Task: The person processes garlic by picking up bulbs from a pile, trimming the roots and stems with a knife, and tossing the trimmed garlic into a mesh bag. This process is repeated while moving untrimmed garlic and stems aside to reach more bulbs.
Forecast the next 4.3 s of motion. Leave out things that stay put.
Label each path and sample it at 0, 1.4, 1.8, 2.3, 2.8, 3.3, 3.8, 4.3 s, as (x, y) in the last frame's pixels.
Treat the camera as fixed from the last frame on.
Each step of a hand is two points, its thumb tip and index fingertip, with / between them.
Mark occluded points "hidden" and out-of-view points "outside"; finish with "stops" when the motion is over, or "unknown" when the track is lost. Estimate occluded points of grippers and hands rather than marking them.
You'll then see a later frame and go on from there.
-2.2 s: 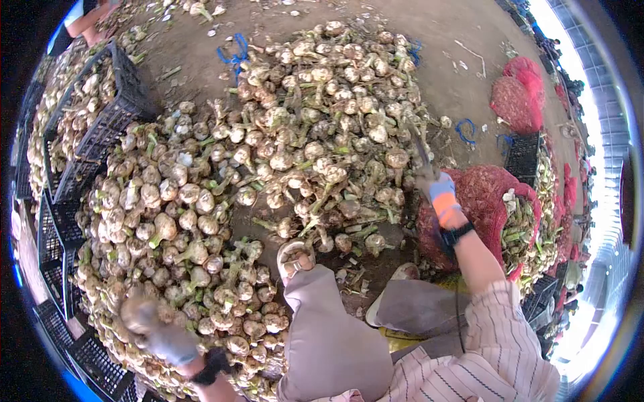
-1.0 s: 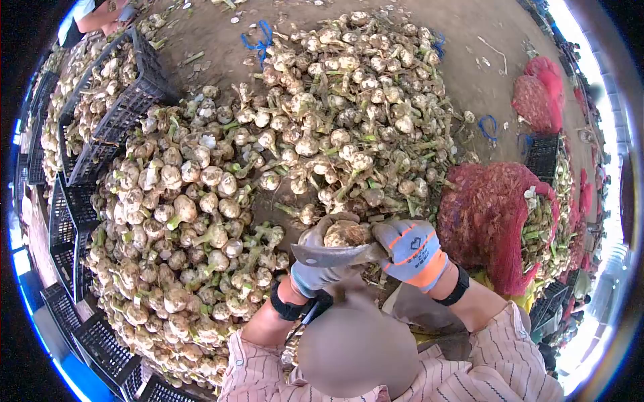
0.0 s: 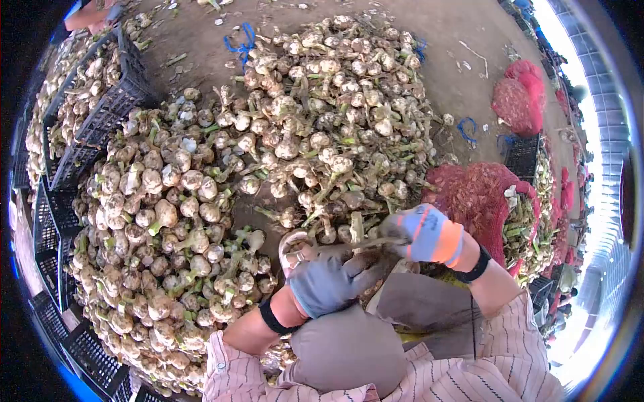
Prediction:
curved knife: (364, 244) (321, 239) (312, 259) (363, 196) (361, 241) (404, 195) (384, 147) (361, 148)
garlic bulb: hidden (307, 234) (320, 246) (333, 247) (346, 265) (290, 258) hidden hidden
left hand: (360, 279)/(384, 264) (328, 247)/(317, 217) (330, 268)/(324, 234) (354, 261)/(330, 214) (350, 285)/(364, 265) (297, 268)/(296, 254) (239, 249)/(231, 231) (307, 228)/(308, 217)
right hand: (394, 245)/(389, 225) (355, 257)/(347, 233) (354, 265)/(348, 235) (341, 250)/(338, 230) (381, 250)/(378, 235) (411, 213)/(412, 204) (378, 147)/(384, 145) (361, 161)/(367, 160)

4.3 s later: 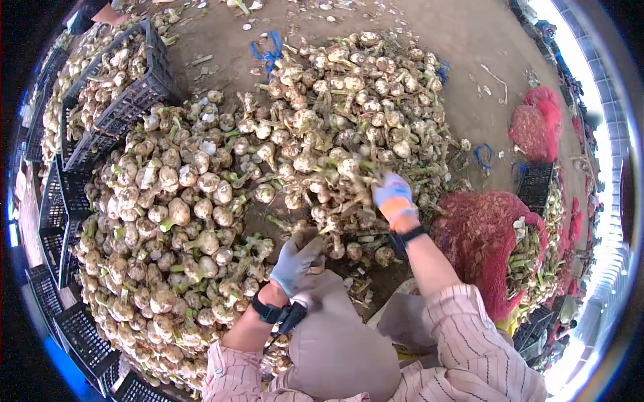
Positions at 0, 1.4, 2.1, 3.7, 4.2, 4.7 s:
curved knife: (378, 169) (370, 236) (380, 275) (380, 235) (337, 262) (428, 203)
garlic bulb: hidden (345, 288) (354, 274) hidden hidden hidden
garlic bulb: hidden hidden hidden (375, 212) (346, 246) (344, 265)
left hand: (318, 244)/(320, 233) (350, 301)/(363, 276) (375, 305)/(370, 240) (380, 237)/(372, 202) (355, 269)/(372, 259) (361, 290)/(347, 232)
right hand: (377, 182)/(383, 181) (398, 254)/(397, 232) (380, 296)/(371, 275) (381, 245)/(391, 203) (377, 274)/(378, 246) (407, 236)/(405, 224)

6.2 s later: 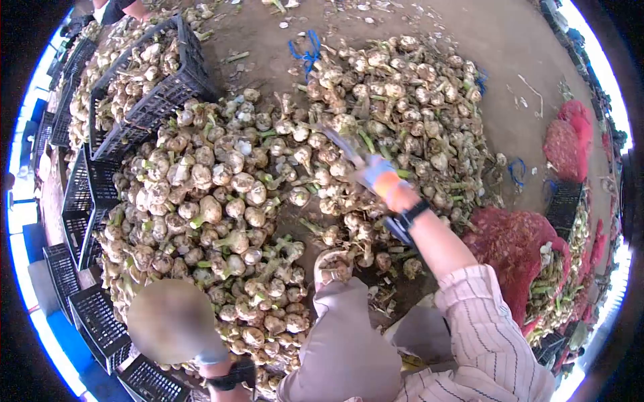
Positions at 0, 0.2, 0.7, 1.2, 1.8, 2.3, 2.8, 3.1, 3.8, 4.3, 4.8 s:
curved knife: (344, 148) (332, 137) (377, 202) (350, 285) (444, 222) (397, 263) (452, 226) (355, 112) (391, 227) (330, 289) (431, 223)
garlic bulb: hidden hidden (357, 231) (357, 267) (361, 284) (368, 285) (322, 276) hidden hidden hidden hidden
garlic bulb: hidden hidden hidden hidden hidden hidden hidden hidden (339, 250) (340, 275) (342, 291)
left hand: (176, 307)/(166, 291) (291, 261)/(275, 236) (376, 253)/(357, 198) (374, 290)/(385, 270) (379, 312)/(371, 253) (381, 306)/(402, 285) (338, 288)/(339, 269) (119, 337)/(115, 320) (357, 274)/(336, 222) (363, 295)/(360, 272) (357, 313)/(344, 261)
right hand: (355, 178)/(356, 170) (342, 159)/(345, 155) (363, 245)/(353, 227) (393, 294)/(390, 262) (413, 265)/(411, 249) (417, 273)/(415, 261) (458, 245)/(461, 235) (352, 142)/(343, 120) (372, 255)/(367, 249) (377, 302)/(376, 276) (414, 259)/(412, 250)

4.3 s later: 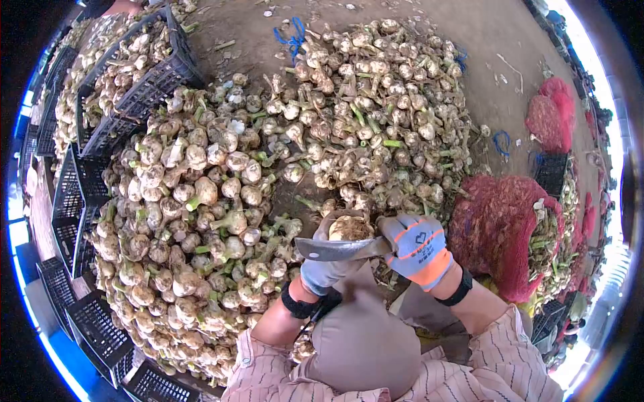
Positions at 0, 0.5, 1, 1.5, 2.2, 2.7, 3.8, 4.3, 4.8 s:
curved knife: (340, 249) (429, 178) (399, 231) (473, 210) (381, 184) (472, 157) (392, 226) (387, 244) (458, 193)
garlic bulb: (350, 231) (355, 245) (374, 251) (382, 253) hidden hidden hidden hidden hidden
garlic bulb: hidden hidden hidden hidden (398, 172) (456, 182) (378, 227) (390, 233) (426, 225)
left hand: (375, 250)/(370, 225) (374, 266)/(354, 215) (387, 272)/(407, 240) (390, 266)/(414, 249) (244, 258)/(225, 236) (368, 216)/(374, 191) (387, 231)/(393, 214) (394, 262)/(402, 246) (426, 237)/(432, 189)
right hand: (389, 257)/(385, 230) (418, 213)/(415, 207) (424, 243)/(419, 230) (477, 223)/(482, 216) (404, 203)/(405, 190) (456, 176)/(458, 172) (416, 244)/(420, 225) (418, 254)/(420, 236) (433, 231)/(428, 213)

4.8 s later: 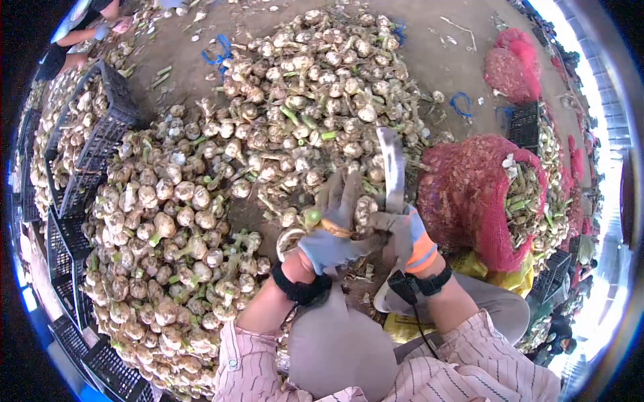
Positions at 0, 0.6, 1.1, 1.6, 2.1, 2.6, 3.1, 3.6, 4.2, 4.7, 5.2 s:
curved knife: (393, 173) (366, 208) (403, 219) (395, 166) (329, 236) (318, 245) (363, 197) (337, 235) (313, 190) (353, 199) (317, 225)
garlic bulb: (362, 216) (340, 230) (304, 242) hidden hidden hidden hidden hidden hidden hidden hidden
garlic bulb: hidden hidden hidden (363, 170) (310, 225) (317, 235) (327, 239) (333, 266) (128, 333) hidden hidden
garlic bulb: hidden hidden hidden hidden hidden hidden hidden hidden (323, 199) (334, 192) (318, 210)
left hand: (367, 229)/(357, 177) (344, 219)/(348, 205) (307, 243)/(309, 221) (238, 257)/(243, 237) (320, 243)/(312, 212) (336, 263)/(334, 233) (338, 266)/(318, 209) (342, 277)/(342, 242) (123, 339)/(117, 317) (353, 220)/(334, 176) (337, 234)/(346, 218)
right hand: (371, 221)/(365, 202) (378, 225)/(378, 209) (404, 222)/(406, 217) (374, 196)/(375, 195) (356, 239)/(350, 221) (358, 246)/(354, 224) (339, 241)/(336, 221) (361, 240)/(356, 225) (327, 205)/(327, 191) (345, 216)/(349, 179) (357, 232)/(352, 203)

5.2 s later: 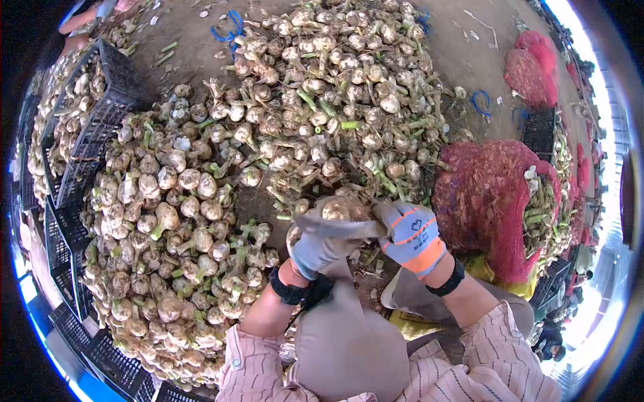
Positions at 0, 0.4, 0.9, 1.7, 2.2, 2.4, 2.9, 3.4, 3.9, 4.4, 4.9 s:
curved knife: (340, 228) (349, 235) (394, 181) (432, 209) (459, 201) (570, 194) (557, 290) (464, 226) (407, 154) (528, 342) outside
garlic bulb: (341, 212) (347, 221) (350, 236) (333, 274) (180, 383) hidden hidden hidden hidden hidden hidden
left hand: (360, 238)/(372, 223) (365, 246)/(375, 224) (361, 254)/(343, 197) (344, 282)/(368, 271) (192, 378)/(164, 372) (173, 385)/(143, 384) (313, 254)/(296, 226) (341, 175)/(321, 144) (358, 172)/(348, 173) unknown
right hand: (382, 239)/(379, 207) (379, 235)/(373, 205) (366, 235)/(363, 212) (442, 223)/(441, 211) (457, 233)/(452, 214) (551, 245)/(555, 220) (537, 308)/(547, 291) (463, 250)/(464, 233) (398, 187)/(395, 180) (515, 356)/(531, 335) outside

